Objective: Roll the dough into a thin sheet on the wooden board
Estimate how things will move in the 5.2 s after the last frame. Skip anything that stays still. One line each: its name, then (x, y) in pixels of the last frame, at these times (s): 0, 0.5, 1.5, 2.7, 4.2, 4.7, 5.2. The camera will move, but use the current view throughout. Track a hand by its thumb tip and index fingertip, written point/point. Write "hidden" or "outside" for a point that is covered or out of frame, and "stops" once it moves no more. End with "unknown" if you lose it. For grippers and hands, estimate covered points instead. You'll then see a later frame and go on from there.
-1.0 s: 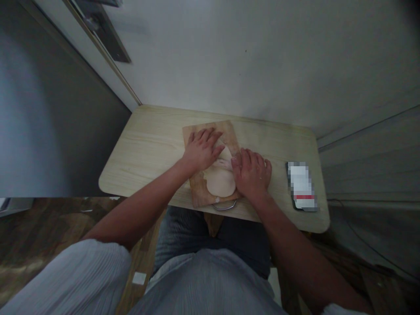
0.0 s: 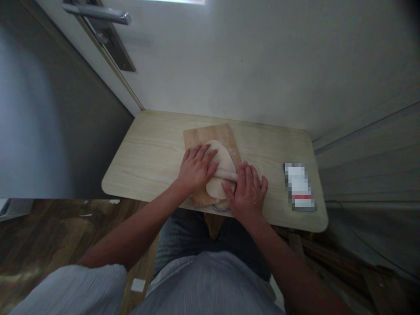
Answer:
wooden rolling pin: (224, 174) (224, 178) (222, 185) (223, 166) (223, 151) (222, 153) (221, 159)
left hand: (218, 164)/(217, 152) (215, 173)/(215, 159) (211, 185)/(210, 167) (216, 153)/(216, 142) (219, 120)/(219, 118) (218, 130)/(217, 127) (217, 140)/(216, 131)
right hand: (225, 183)/(240, 164) (222, 194)/(239, 172) (219, 208)/(238, 185) (221, 173)/(236, 155) (229, 135)/(238, 131) (229, 143)/(237, 134) (228, 153)/(236, 142)

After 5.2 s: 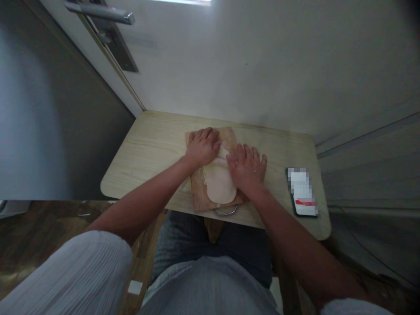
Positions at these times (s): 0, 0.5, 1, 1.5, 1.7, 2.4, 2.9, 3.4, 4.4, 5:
wooden rolling pin: (223, 163) (223, 172) (222, 180) (222, 183) (225, 182) (231, 178) (234, 170) (237, 163) (239, 159) (237, 166)
left hand: (219, 143)/(219, 134) (216, 160)/(217, 147) (209, 177)/(208, 160) (206, 163)/(207, 153) (208, 163)/(207, 156) (221, 163)/(222, 152) (226, 149)/(227, 139) (229, 136)/(229, 132) (232, 126)/(230, 126) (227, 142)/(226, 139)
right hand: (230, 156)/(238, 146) (224, 182)/(236, 163) (227, 195)/(233, 176) (235, 199)/(235, 187) (236, 197)/(236, 186) (246, 183)/(251, 173) (250, 164)/(256, 155) (255, 151)/(260, 146) (256, 142)/(262, 142) (252, 159)/(257, 154)

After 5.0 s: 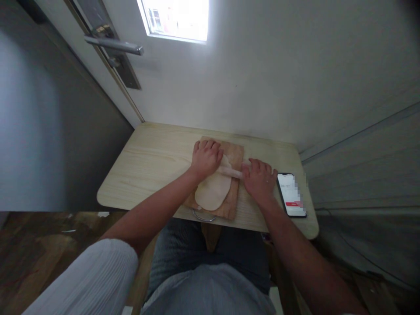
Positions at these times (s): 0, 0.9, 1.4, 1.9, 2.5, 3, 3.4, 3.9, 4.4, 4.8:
wooden rolling pin: (232, 172) (230, 165) (232, 161) (234, 160) (228, 164) (224, 171) (222, 167) (223, 160) (224, 155) (223, 153)
left hand: (222, 150)/(221, 148) (225, 151)/(225, 145) (228, 145)/(228, 140) (231, 141)/(230, 135) (226, 149)/(226, 143) (216, 169)/(212, 154) (216, 162)/(212, 152) (218, 147)/(216, 141) (218, 139)/(217, 134) (218, 136)/(217, 135)
right hand: (245, 166)/(249, 161) (240, 160)/(245, 153) (241, 155)/(248, 150) (244, 152)/(248, 149) (237, 165)/(242, 160) (229, 180)/(235, 169) (230, 166)/(236, 157) (231, 149)/(236, 143) (231, 142)/(236, 137) (231, 139)/(236, 137)

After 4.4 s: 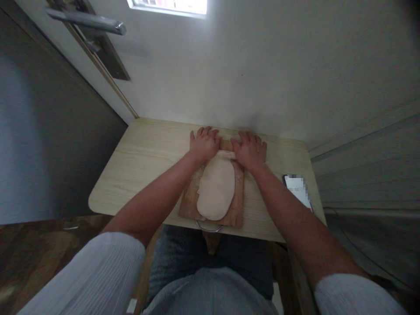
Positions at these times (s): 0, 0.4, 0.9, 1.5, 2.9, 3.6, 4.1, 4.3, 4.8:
wooden rolling pin: (226, 155) (225, 152) (225, 156) (223, 161) (228, 156) (231, 191) (229, 185) (229, 185) (229, 193)
left hand: (220, 137)/(219, 132) (219, 134)/(218, 132) (219, 140)/(218, 136) (217, 153)/(216, 145) (217, 140)/(215, 145) (214, 212)/(209, 190) (209, 198)/(203, 179) (218, 187)/(212, 170) (222, 176)/(220, 169)
right hand: (234, 141)/(240, 134) (234, 138)/(240, 134) (234, 146)/(239, 140) (231, 160)/(238, 152) (236, 165)/(239, 160) (241, 205)/(245, 199) (240, 199)/(244, 192) (241, 193)/(242, 184) (234, 204)/(236, 196)

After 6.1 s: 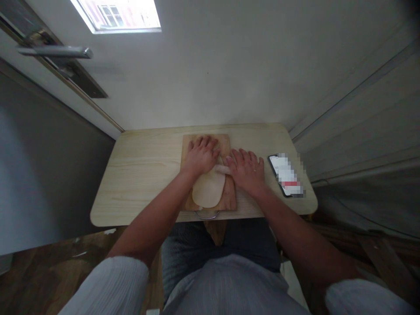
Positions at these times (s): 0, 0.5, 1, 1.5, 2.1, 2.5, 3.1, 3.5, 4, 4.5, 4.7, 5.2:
wooden rolling pin: (222, 169) (224, 163) (224, 161) (222, 166) (220, 175) (220, 176) (222, 166) (223, 160) (225, 156) (225, 157) (223, 160) (218, 169)
left hand: (218, 150)/(217, 141) (218, 136)/(217, 135) (218, 133)/(216, 134) (217, 146)/(214, 138) (213, 162)/(210, 149) (213, 163)/(210, 152) (219, 146)/(214, 136) (222, 136)/(217, 128) (223, 129)/(218, 123) (222, 128)/(217, 126) (219, 134)/(215, 133) (212, 154)/(210, 144)
right hand: (229, 160)/(233, 152) (231, 148)/(236, 144) (232, 147)/(238, 144) (228, 160)/(236, 149) (222, 179)/(231, 166) (221, 180)/(231, 165) (226, 158)/(234, 148) (228, 147)/(237, 139) (232, 138)/(240, 133) (232, 142)/(239, 138) (230, 148)/(236, 144) (224, 168)/(230, 157)

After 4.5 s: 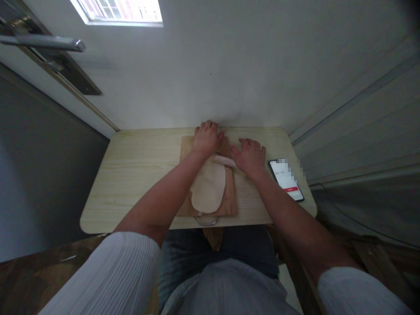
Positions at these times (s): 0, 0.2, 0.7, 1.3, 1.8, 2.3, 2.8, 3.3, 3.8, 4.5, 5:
wooden rolling pin: (225, 161) (223, 164) (218, 173) (217, 172) (220, 162) (222, 158) (222, 160) (217, 169) (214, 186) (211, 191) (210, 168)
left hand: (223, 131)/(217, 129) (220, 137)/(215, 136) (212, 158)/(211, 147) (211, 158)/(208, 148) (213, 141)/(212, 135) (213, 134)/(211, 131) (212, 138)/(211, 135) (210, 153)/(208, 140) (204, 187)/(203, 175) (199, 212)/(199, 194) (207, 209)/(205, 190)
right hand: (233, 146)/(240, 141) (231, 152)/(237, 148) (225, 173)/(231, 161) (223, 171)/(231, 159) (225, 151)/(231, 144) (226, 143)/(234, 138) (228, 146)/(233, 143) (224, 168)/(227, 159) (219, 201)/(223, 184) (223, 205)/(222, 197) (223, 178)/(222, 171)

